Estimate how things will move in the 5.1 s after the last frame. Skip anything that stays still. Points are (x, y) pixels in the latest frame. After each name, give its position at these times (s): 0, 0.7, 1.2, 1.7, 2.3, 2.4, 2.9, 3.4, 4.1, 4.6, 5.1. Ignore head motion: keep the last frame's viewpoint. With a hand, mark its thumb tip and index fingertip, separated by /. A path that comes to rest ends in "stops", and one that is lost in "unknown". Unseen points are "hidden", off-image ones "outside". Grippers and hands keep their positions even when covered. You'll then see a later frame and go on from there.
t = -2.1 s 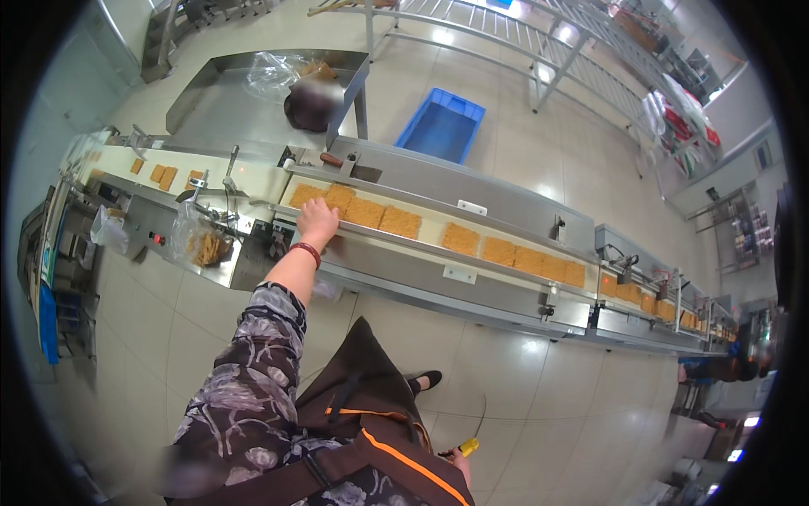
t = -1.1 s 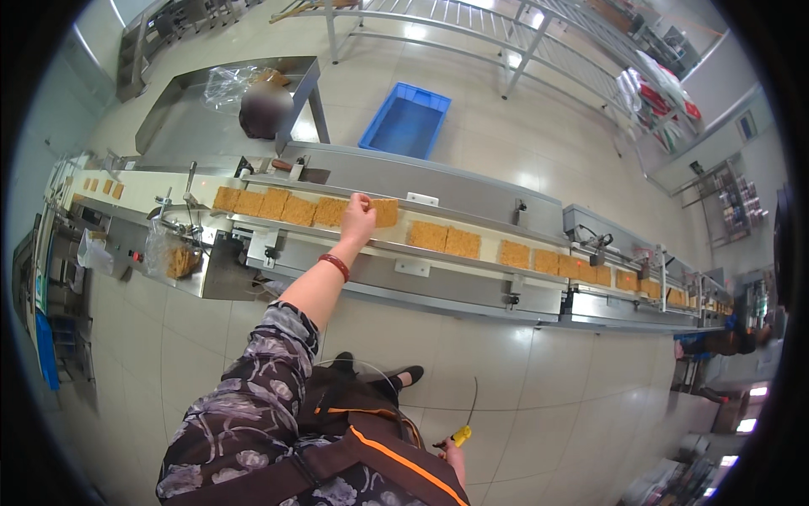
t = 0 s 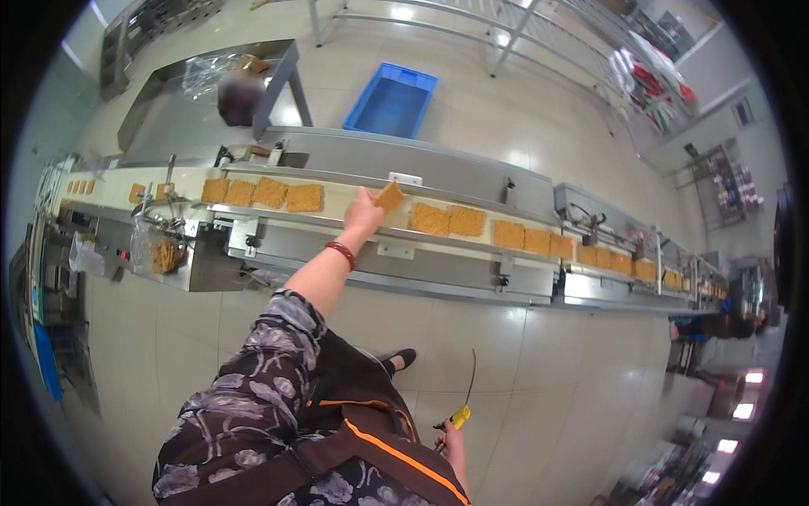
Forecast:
yellow air blow gun with long nozzle: (460, 417) (511, 455) (540, 445) (573, 447) (619, 418) (626, 424) (668, 381) (685, 362) (660, 341) (692, 277) (674, 252)
square golden cracker: (388, 197) (446, 217) hidden hidden hidden hidden hidden hidden hidden hidden hidden
left hand: (382, 208)/(368, 199) (446, 277)/(455, 262) (400, 345)/(394, 345) (370, 350)/(364, 351) (549, 343)/(544, 345) (566, 343)/(561, 345) (623, 342)/(619, 344) (624, 385)/(621, 389) (630, 434)/(625, 439) (609, 432)/(603, 435) (589, 446)/(585, 448)
right hand: (446, 420)/(443, 425) (510, 446)/(500, 446) (540, 438)/(533, 432) (574, 439)/(568, 435) (619, 414)/(616, 410) (626, 420)/(624, 416) (667, 378)/(664, 378) (685, 357)/(681, 359) (660, 346)/(660, 346) (692, 284)/(690, 282) (672, 262)/(670, 262)

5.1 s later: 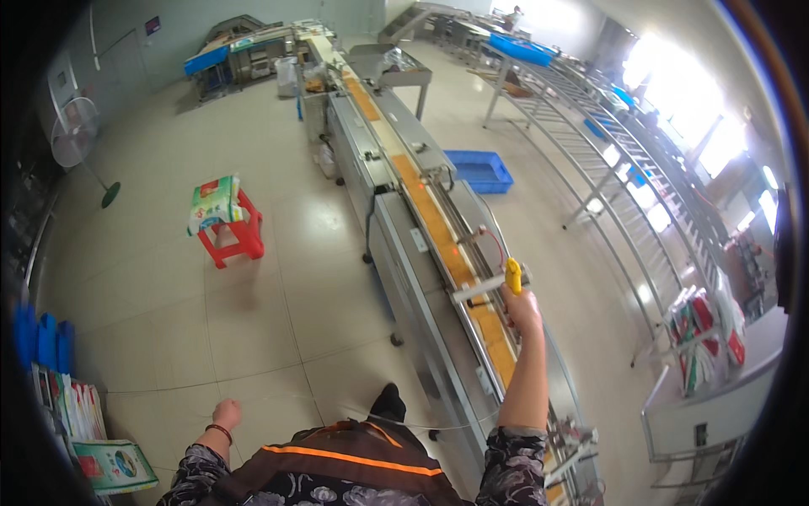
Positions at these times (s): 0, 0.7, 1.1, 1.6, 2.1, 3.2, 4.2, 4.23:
yellow air blow gun with long nozzle: (513, 276) (363, 148) (287, 152) (243, 135) (268, 125) (225, 160) (242, 131) (246, 130)
left hand: (235, 403)/(232, 408) (162, 311)/(160, 306) (288, 167)/(287, 152) (253, 141)/(254, 141) (273, 133)/(274, 131) (232, 158)/(237, 164) (246, 130)/(246, 135) (251, 129)/(251, 134)
right hand: (502, 284)/(506, 301) (355, 151)/(357, 161) (275, 151)/(281, 160) (400, 160)/(415, 163) (415, 179)/(430, 180) (403, 147)/(405, 151) (319, 107)/(321, 108) (319, 107)/(321, 108)

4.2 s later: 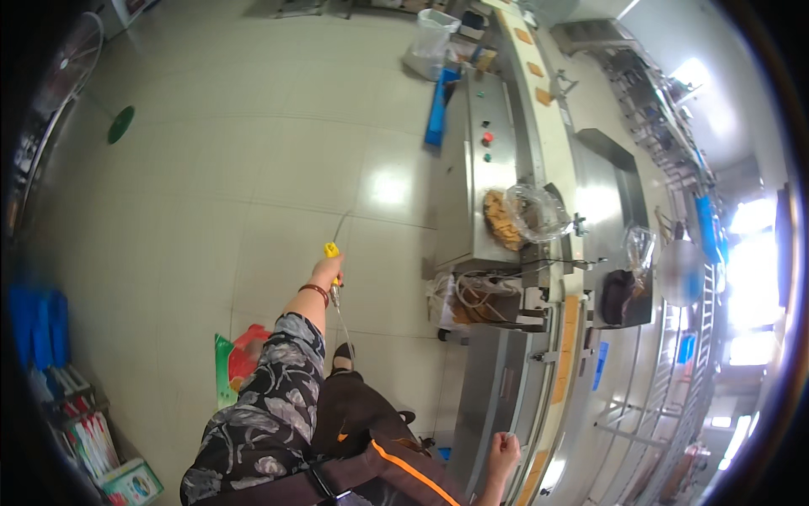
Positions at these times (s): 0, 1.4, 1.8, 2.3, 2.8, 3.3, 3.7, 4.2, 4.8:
yellow air blow gun with long nozzle: (331, 250) (487, 195) (478, 313) (463, 315) (441, 307) (451, 313) (442, 329) (486, 233) (532, 131)
square golden cracker: hidden hidden hidden hidden (541, 397) (503, 477) (546, 394) (546, 408) hidden
left hand: (342, 255)/(340, 266) (491, 212)/(467, 217) (474, 326)/(463, 312) (465, 329)/(449, 320) (444, 322)/(435, 309) (453, 328)/(441, 316) (443, 344)/(428, 336) (489, 250)/(466, 244) (529, 149)/(510, 145)
right hand: (499, 436)/(500, 439) (503, 435)/(503, 437) (510, 431)/(510, 432) (546, 395)/(545, 403) (549, 410)/(547, 417) (508, 482)/(502, 486) (548, 404)/(547, 404) (541, 411)/(543, 413) (522, 441)/(519, 442)

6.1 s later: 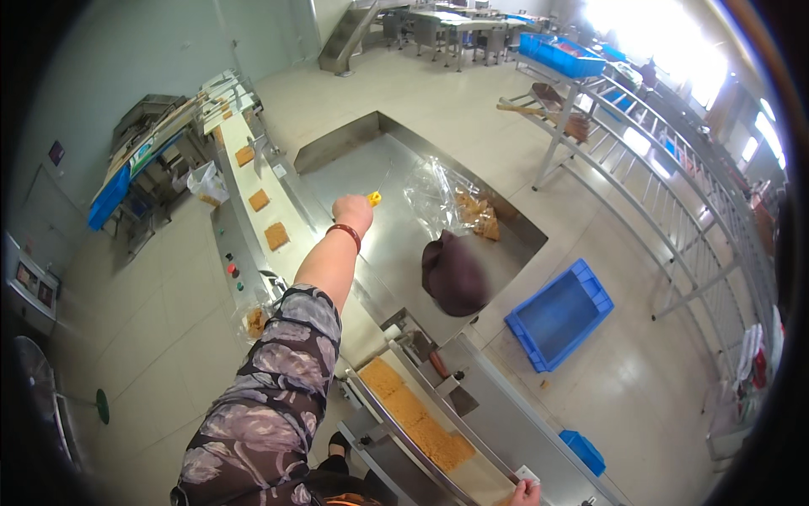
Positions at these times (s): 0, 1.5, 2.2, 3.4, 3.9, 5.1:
yellow air blow gun with long nozzle: (373, 199) (166, 351) (224, 438) (295, 505) outside outside
square golden cracker: hidden hidden (478, 491) (526, 459) stops
left hand: (362, 209)/(360, 212) (171, 360)/(166, 365) (234, 449)/(234, 450) (325, 505)/(319, 504) outside outside
right hand: (522, 483)/(525, 481) (456, 450)/(462, 447) (488, 489)/(483, 499) unknown

